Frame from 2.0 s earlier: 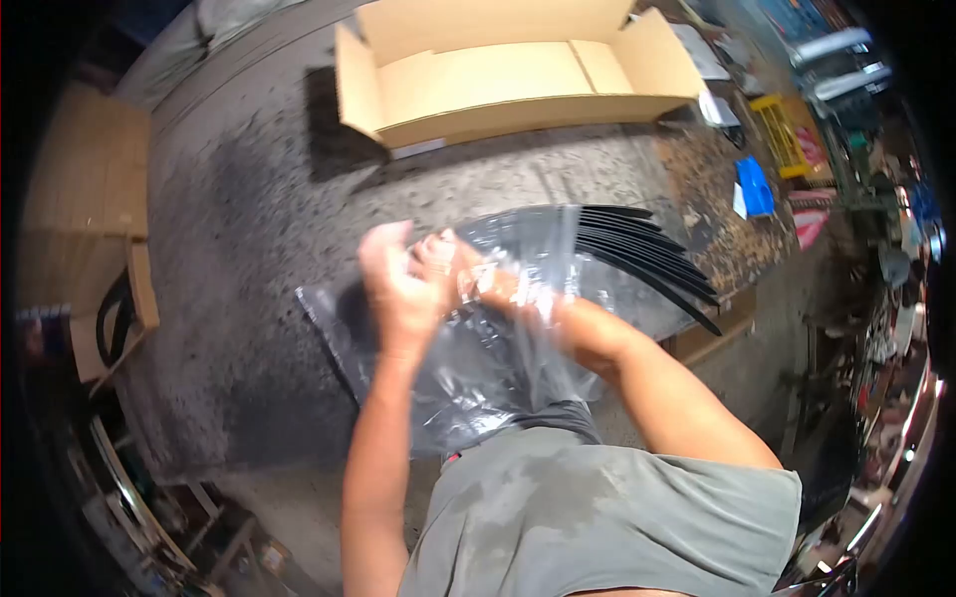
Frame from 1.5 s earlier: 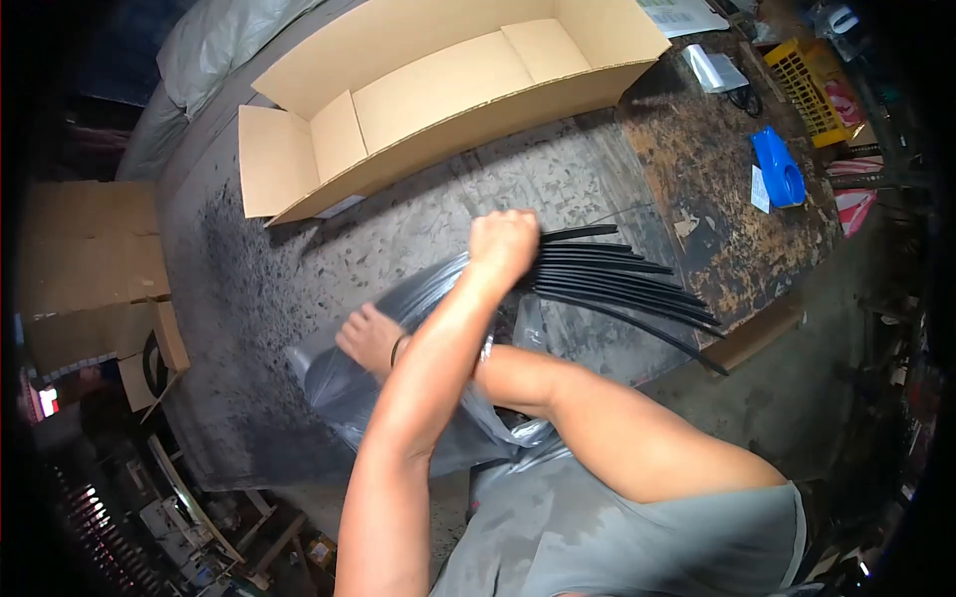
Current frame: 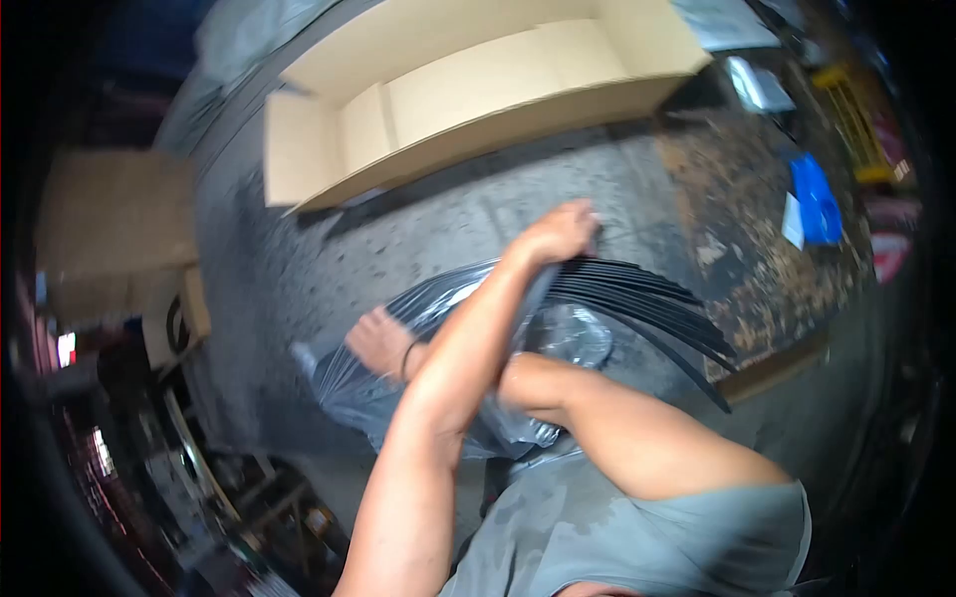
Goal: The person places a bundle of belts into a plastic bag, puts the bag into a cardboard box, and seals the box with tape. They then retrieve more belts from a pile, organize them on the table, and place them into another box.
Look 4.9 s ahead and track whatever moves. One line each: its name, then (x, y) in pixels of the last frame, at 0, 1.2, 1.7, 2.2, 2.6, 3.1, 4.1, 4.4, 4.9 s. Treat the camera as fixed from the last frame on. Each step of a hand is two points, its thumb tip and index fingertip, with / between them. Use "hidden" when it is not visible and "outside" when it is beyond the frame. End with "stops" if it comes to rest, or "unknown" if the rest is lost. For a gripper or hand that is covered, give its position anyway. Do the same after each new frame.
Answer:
bundle of black belts: (471, 298) (400, 330) (437, 315) (426, 329) (368, 449) (261, 463) (325, 357) (329, 352) (334, 358)
clear plastic bag: (448, 358) (402, 377) (420, 372) (428, 376) (354, 474) (268, 501) (351, 410) (352, 395) (354, 392)
long open cardboard box: (475, 93) (475, 93) (475, 93) (411, 99) (326, 260) (342, 299) (369, 358) (362, 361) (382, 357)
left hand: (599, 214)/(592, 219) (345, 343)/(337, 328) (362, 329)/(356, 318) (296, 211)/(291, 203) (291, 437)/(286, 434) (343, 478)/(325, 456) (359, 488)/(359, 470) (351, 502)/(354, 484) (307, 408)/(302, 398)
right hand: (369, 350)/(361, 337) (399, 362)/(363, 315) (403, 364)/(367, 318) (404, 383)/(350, 339) (446, 451)/(324, 372) (305, 448)/(122, 326) (330, 383)/(300, 341) (337, 378)/(301, 337) (358, 392)/(319, 365)

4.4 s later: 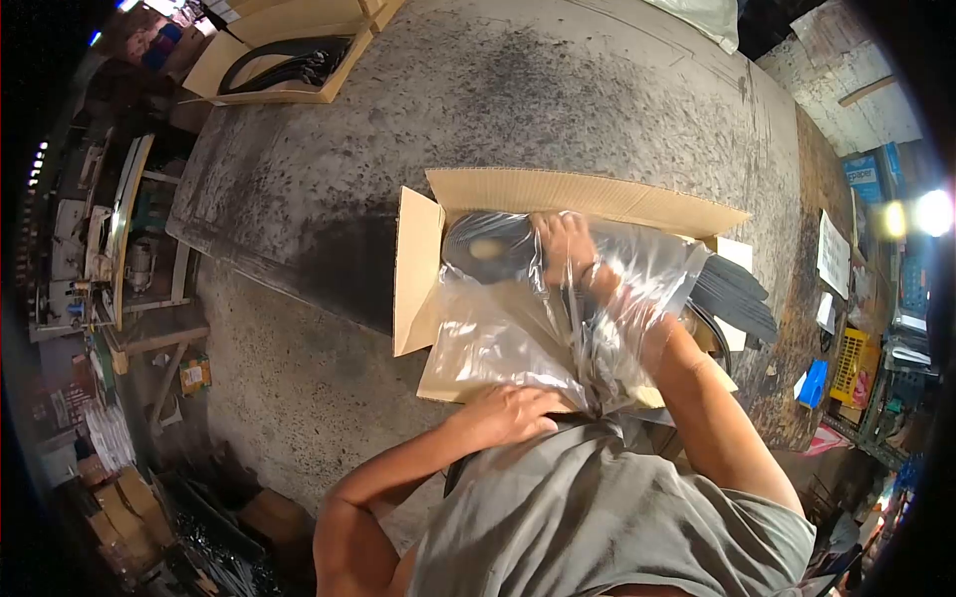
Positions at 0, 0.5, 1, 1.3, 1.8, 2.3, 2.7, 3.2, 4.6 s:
bundle of black belts: (568, 254) (577, 264) (581, 275) (579, 276) (577, 277) (583, 279) (597, 281) (592, 276) (576, 276)
clear plastic bag: (553, 306) (570, 307) (585, 309) (586, 312) (586, 312) (586, 314) (590, 312) (587, 310) (578, 313)
left hand: (556, 424)/(551, 403) (467, 282)/(476, 267) (461, 279)/(478, 270) stops
right hand: (543, 280)/(539, 214) (557, 307)/(545, 255) (613, 362)/(602, 348) (620, 374)/(613, 372) (615, 385)/(611, 383) (610, 398)/(603, 383) (631, 376)/(632, 355) (630, 344)/(629, 329) (590, 365)/(582, 349)

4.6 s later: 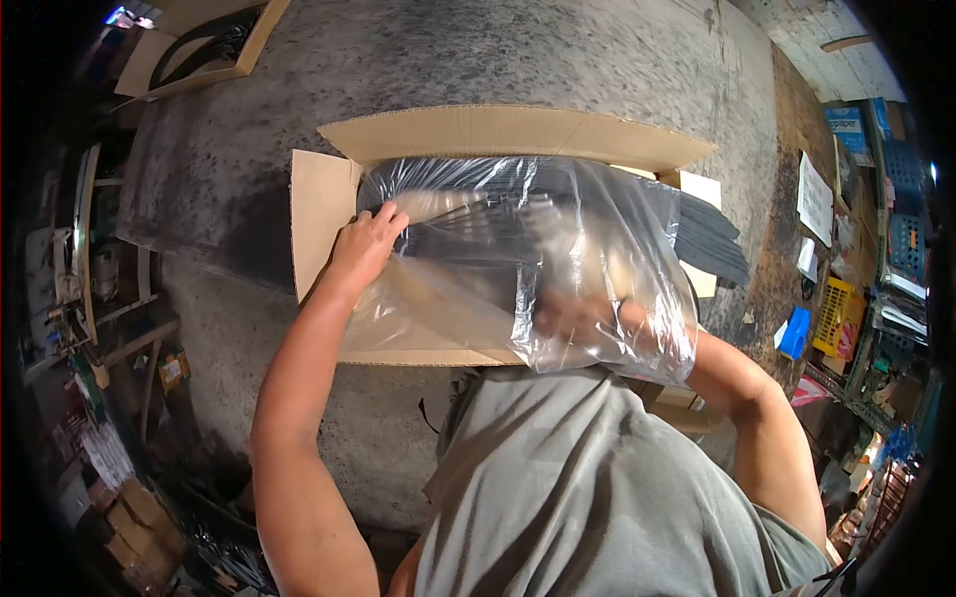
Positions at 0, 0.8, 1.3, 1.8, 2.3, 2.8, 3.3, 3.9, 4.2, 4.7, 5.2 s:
bundle of black belts: (508, 221) (510, 220) (571, 216) (600, 212) (589, 206) (566, 200) (567, 202) (567, 204) (566, 206) stops
clear plastic bag: (515, 261) (515, 258) (540, 252) (540, 232) (513, 219) (507, 218) (511, 219) stops
left hand: (377, 238)/(395, 222) (376, 239)/(393, 222) (412, 241)/(421, 213) (565, 246)/(558, 236) (554, 257)/(542, 188) (578, 260)/(564, 192) (579, 267)/(563, 197) (580, 277)/(566, 203) (573, 271)/(563, 211) (539, 311)/(530, 305) (558, 292)/(582, 247)
right hand: (531, 320)/(523, 302) (556, 305)/(542, 282) (557, 276)/(540, 276) (615, 301)/(610, 292) (612, 288)/(607, 282) (604, 248)/(600, 224) (598, 254)/(590, 227) (622, 286)/(617, 282) (608, 293)/(611, 295) (612, 293)/(607, 294) (611, 306)/(615, 313)

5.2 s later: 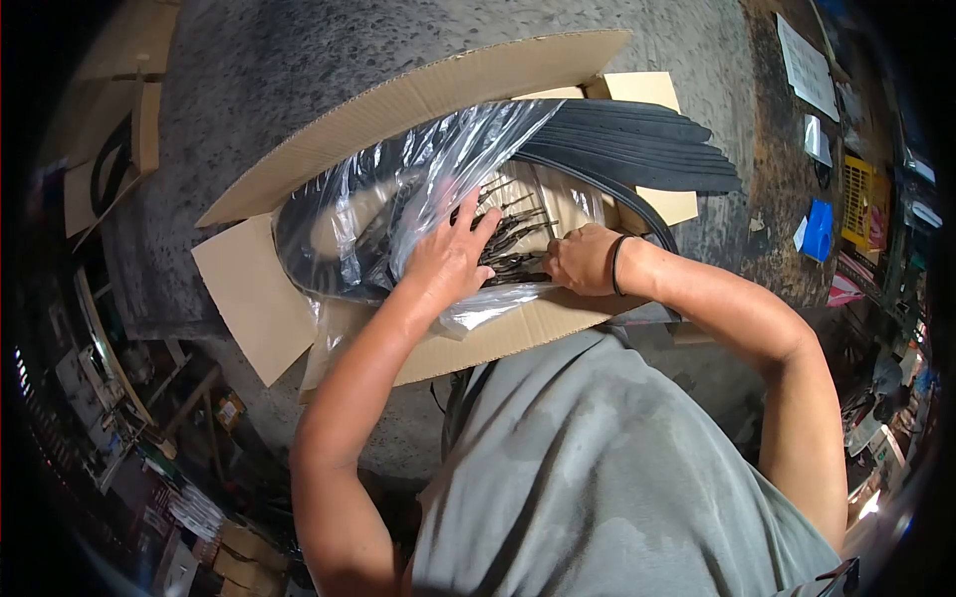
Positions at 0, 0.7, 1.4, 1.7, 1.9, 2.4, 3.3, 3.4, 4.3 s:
bundle of black belts: (463, 179) (464, 178) (461, 181) (455, 190) (445, 199) (453, 196) (459, 186) (459, 186) (460, 175)
left hand: (487, 271)/(498, 212) (503, 253)/(488, 203) (453, 362)/(443, 337) (390, 312)/(385, 297) (389, 314)/(384, 308) (399, 298)/(392, 308) (419, 285)/(417, 280) (420, 284)/(416, 278) (524, 261)/(521, 251)
right hand: (553, 270)/(567, 272) (560, 261)/(564, 258) (546, 259)/(559, 254) (544, 249)/(566, 252) (546, 241)/(560, 242) (564, 253)/(568, 252) (528, 240)/(503, 242) (531, 242)/(506, 242) (550, 241)/(563, 241)

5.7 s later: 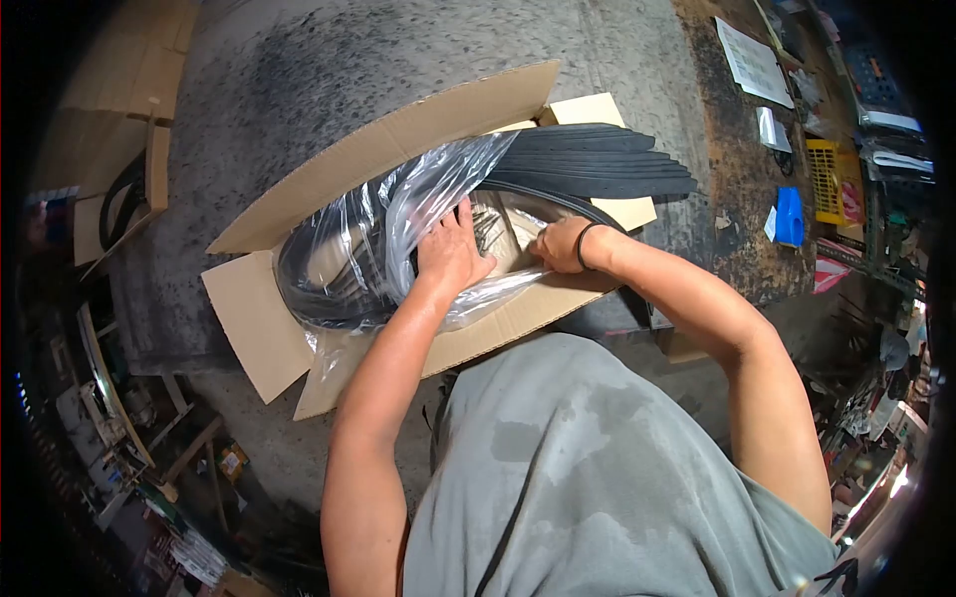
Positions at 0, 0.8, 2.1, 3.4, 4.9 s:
bundle of black belts: (448, 206) (437, 206) (438, 215) (409, 238) (431, 228)
clear plastic bag: (403, 239) (411, 237) (416, 229) (411, 229) (409, 289)
left hand: (491, 258)/(462, 195) (491, 247)/(464, 195) (489, 251)/(458, 198) (472, 188)/(477, 179) (398, 303)/(419, 310)
right hand: (552, 260)/(547, 256) (568, 190)/(563, 164) (595, 241)/(595, 172) (514, 272)/(461, 245) (505, 215)/(476, 168)

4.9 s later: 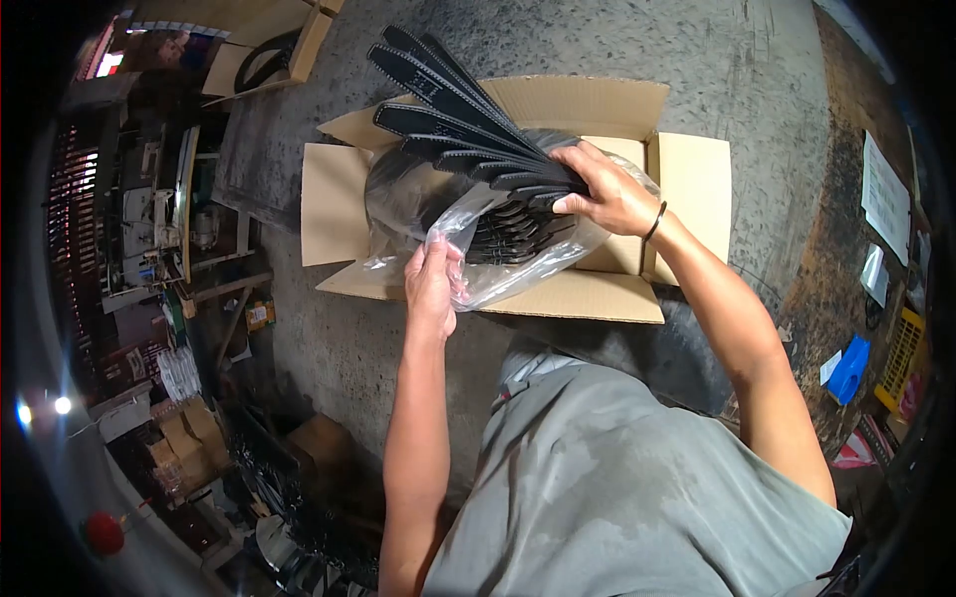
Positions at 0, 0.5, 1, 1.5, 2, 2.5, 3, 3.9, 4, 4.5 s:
clear plastic bag: (471, 239) (472, 240) (469, 215) (478, 203) (492, 207) (492, 204) (495, 207) (491, 198) (487, 199) (498, 198)
left hand: (437, 233)/(452, 248) (438, 242)/(460, 253) (419, 162)/(451, 145) (603, 257)/(635, 216) (490, 266)/(519, 210) (515, 243)/(523, 191) (453, 268)/(447, 252) (564, 245)/(555, 233) (586, 234)/(576, 220) (639, 244)/(620, 181)
right hand: (562, 206)/(554, 154) (556, 211)/(556, 163) (561, 262)/(541, 252) (540, 245)/(527, 232) (560, 260)/(534, 251) (564, 248)/(545, 239) (575, 267)/(567, 227) (607, 203)/(599, 176) (640, 186)/(635, 167) (628, 176)/(638, 184)

